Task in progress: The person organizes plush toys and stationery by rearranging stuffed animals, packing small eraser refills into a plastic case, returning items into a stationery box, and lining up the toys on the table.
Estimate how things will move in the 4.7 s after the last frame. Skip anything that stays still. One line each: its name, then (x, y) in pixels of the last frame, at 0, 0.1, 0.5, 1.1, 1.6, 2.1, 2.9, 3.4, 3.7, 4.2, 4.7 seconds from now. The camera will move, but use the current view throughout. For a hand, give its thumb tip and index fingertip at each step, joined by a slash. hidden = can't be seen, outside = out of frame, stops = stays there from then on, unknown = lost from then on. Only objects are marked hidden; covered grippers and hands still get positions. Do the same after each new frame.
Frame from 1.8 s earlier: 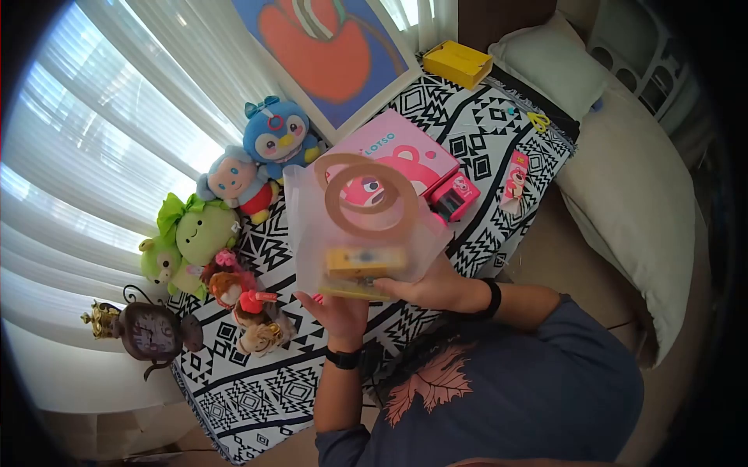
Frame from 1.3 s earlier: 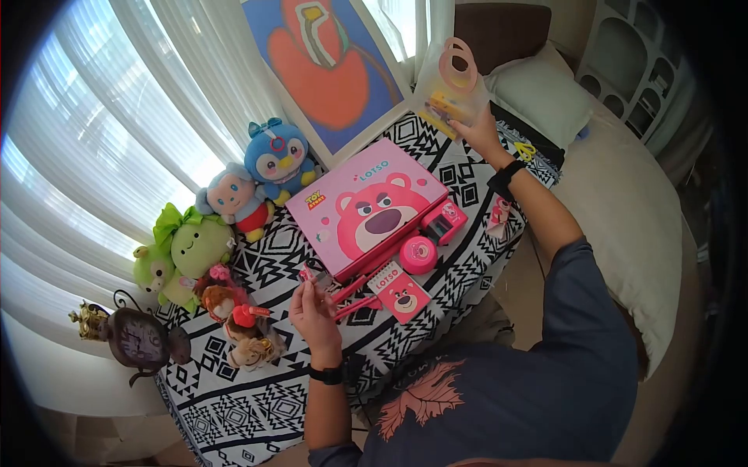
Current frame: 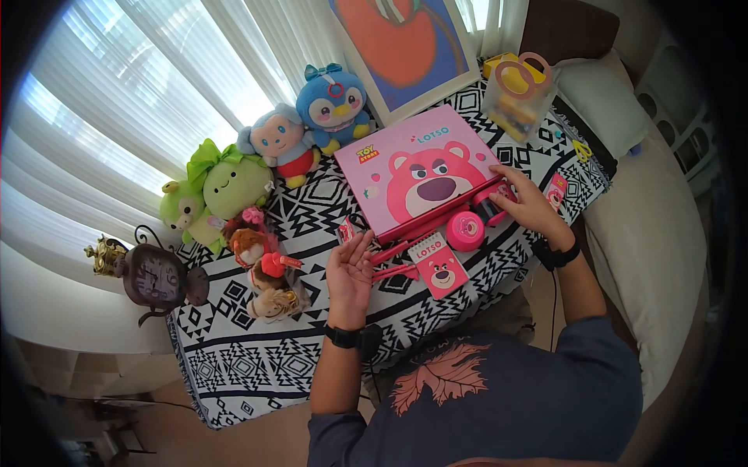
round pink mini desk vacuum: (465, 230) (465, 230) (465, 230) (465, 230) (465, 230) (465, 230) (462, 231) (440, 147) (406, 139) (408, 148) (411, 147)
left hand: (341, 243)/(359, 233) (342, 244)/(360, 233) (334, 246)/(354, 225) (400, 254)/(396, 229) (405, 259)/(399, 228) (403, 255)/(401, 230) (377, 240)/(385, 234) stops
right hand: (495, 198)/(493, 167) (497, 199)/(493, 173) (466, 238)/(456, 227) (443, 173)/(442, 119) (380, 88)/(380, 41) (386, 118)/(382, 81) (464, 255)/(461, 218) (440, 168)/(430, 131) (409, 154)/(395, 121) (409, 176)/(403, 136) (480, 199)/(471, 175)

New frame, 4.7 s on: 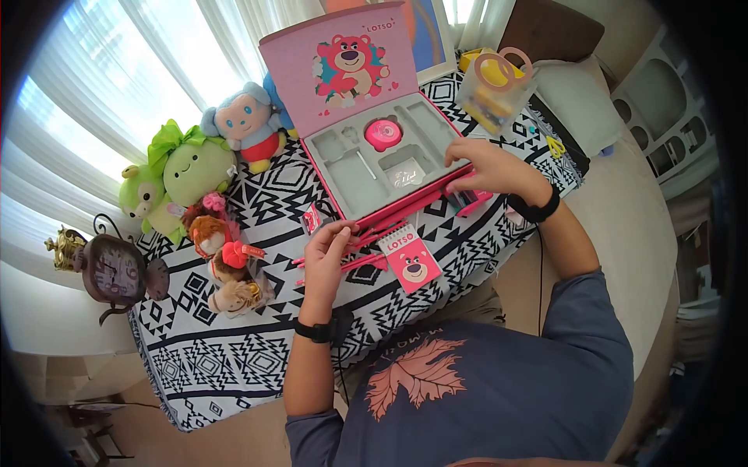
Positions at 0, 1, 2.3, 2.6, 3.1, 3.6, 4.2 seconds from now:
pink and gray pencil sharpener: (469, 198) (405, 162) (398, 173) (402, 171) stops
slim pink Lotso pencil carton: (531, 184) (531, 184) (531, 184) (531, 184) (531, 184) (530, 162) (349, 242)
pink electric eraser pen: (409, 211) (409, 211) (409, 211) (409, 211) (409, 211) (409, 211) (393, 219)
right hand: (454, 188)/(446, 164) (416, 183)/(388, 136) (401, 198)/(385, 156) (399, 207)/(386, 159) (491, 193)/(503, 175) (524, 184)/(536, 172) (416, 223)/(410, 206)

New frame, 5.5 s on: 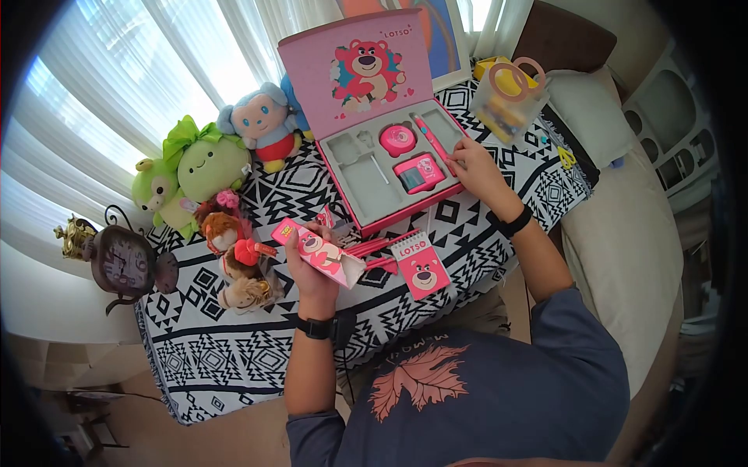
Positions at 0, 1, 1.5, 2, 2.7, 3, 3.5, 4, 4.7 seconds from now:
slim pink Lotso pencil carton: (318, 253) (303, 257) (296, 260) (295, 260) (290, 255) (288, 258) (294, 260) (299, 254) (289, 247)
small strawberry-shaped eraser: (390, 267) (387, 267) (394, 262) (365, 123) (365, 137) stops
pink pencil: (376, 265) (376, 265) (376, 265) (376, 265) (376, 265) (376, 265) (376, 265) (363, 287) (378, 206)
left hand: (291, 230)/(314, 228) (279, 231)/(304, 228) (276, 231)/(301, 228) (278, 230)/(301, 228) (271, 223)/(293, 221) (272, 224)/(294, 219) (269, 225)/(292, 219) (274, 230)/(291, 218) (278, 227)/(285, 218)
right hand: (449, 162)/(449, 157) (390, 279)/(394, 264) (393, 274)/(388, 258) (368, 120)/(364, 113) (372, 148)/(365, 140) (367, 196)/(356, 188) (377, 266)/(373, 263) (385, 274)/(381, 267) (399, 214)/(389, 213)

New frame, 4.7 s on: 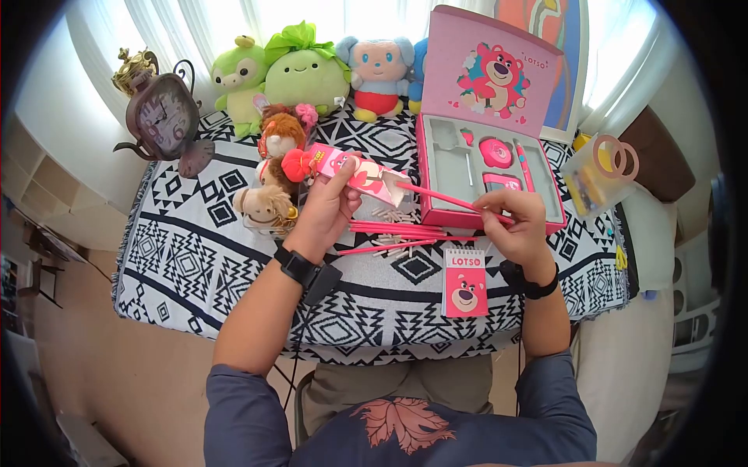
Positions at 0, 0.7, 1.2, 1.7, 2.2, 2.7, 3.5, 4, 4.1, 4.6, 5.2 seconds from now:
slim pink Lotso pencil carton: (360, 174) (369, 180) (359, 174) (372, 180) (381, 188) (367, 179) (358, 178) (361, 180) (364, 181) (385, 192) (364, 181)
pink pencil: (388, 246) (388, 246) (388, 246) (388, 246) (388, 246) (389, 249) (448, 204) (440, 217) (428, 218) hidden hidden
pink pencil: (395, 224) (404, 224) (439, 223) (426, 220) (425, 221) hidden hidden hidden hidden hidden hidden
left hand: (350, 158)/(360, 157) (351, 161)/(370, 172) (351, 167)/(365, 165) (388, 185)/(390, 177) (391, 187)/(398, 181) (359, 167)/(374, 166) (350, 168)/(363, 165) (355, 168)/(373, 167) (358, 172)/(376, 171) (380, 179)/(396, 181) (361, 172)/(371, 170)
right hand: (483, 210)/(476, 203) (441, 250)/(442, 239) (458, 239)/(445, 227) (438, 236)/(438, 226) (445, 222)/(434, 213) (431, 253)/(428, 241) (507, 222)/(513, 213) (490, 238)/(499, 229) (470, 238)/(472, 228) (433, 251)/(439, 235) (433, 261)/(421, 245)

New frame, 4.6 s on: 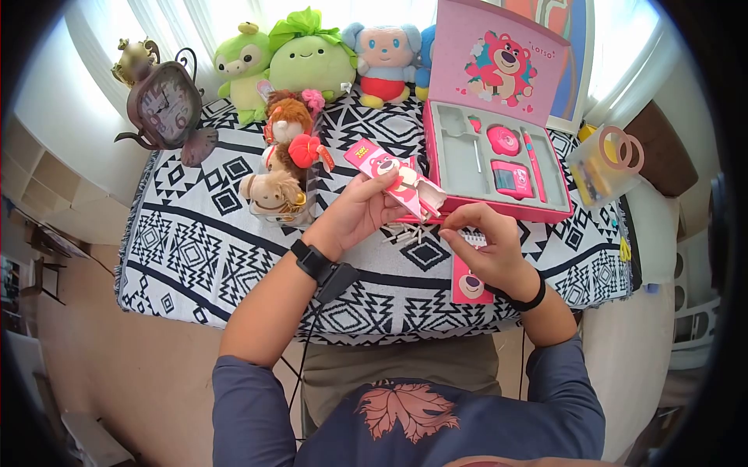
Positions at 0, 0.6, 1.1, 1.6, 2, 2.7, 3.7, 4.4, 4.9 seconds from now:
slim pink Lotso pencil carton: (395, 177) (374, 167) (368, 165) (372, 165) (372, 165) (370, 166) (376, 169) (363, 168) (364, 170)
pink pencil: (409, 218) (409, 218) (411, 234) (451, 188) (430, 196) (446, 189) hidden hidden hidden
pink pencil: (415, 227) (415, 227) (415, 227) (415, 227) (415, 227) (415, 227) (425, 251) (447, 198) (444, 184)
left hand: (391, 164)/(406, 167) (371, 157)/(381, 155) (363, 157)/(374, 156) (359, 154)/(376, 153) (375, 158)/(384, 156) (366, 155)/(383, 156) (378, 161)/(389, 164) (380, 168)/(384, 165) (370, 160)/(382, 160)
right hand: (444, 236)/(451, 221) (443, 247)/(431, 231) (443, 234)/(438, 221) (447, 227)/(442, 209) (475, 229)/(462, 218) (479, 215)/(475, 176) (442, 245)/(442, 238) (454, 211)/(450, 197) (458, 235)/(452, 175)

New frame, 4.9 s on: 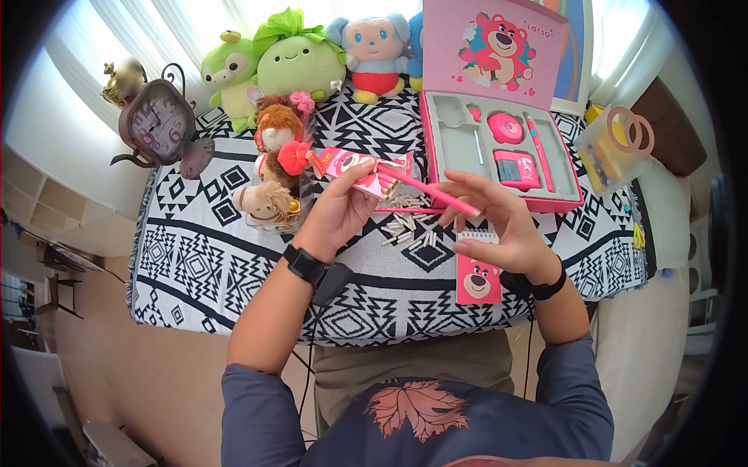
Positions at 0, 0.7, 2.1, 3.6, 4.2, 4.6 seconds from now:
slim pink Lotso pencil carton: (356, 172) (349, 168) (366, 174) (386, 193) (502, 124) (558, 151)
pink pencil: (429, 190) (405, 182) (421, 197) hidden hidden hidden
pink pencil: (411, 210) (405, 213) (497, 205) hidden hidden hidden
left hand: (362, 161)/(375, 160) (342, 147)/(367, 155) (365, 157)/(385, 165) (406, 194)/(416, 197) (377, 169)/(396, 183) (372, 165)/(389, 178)
right hand: (455, 239)/(445, 174) (445, 240)/(434, 217) (498, 207)/(482, 191) (438, 233)/(442, 205) (535, 164)/(529, 145) (573, 176)/(572, 165)

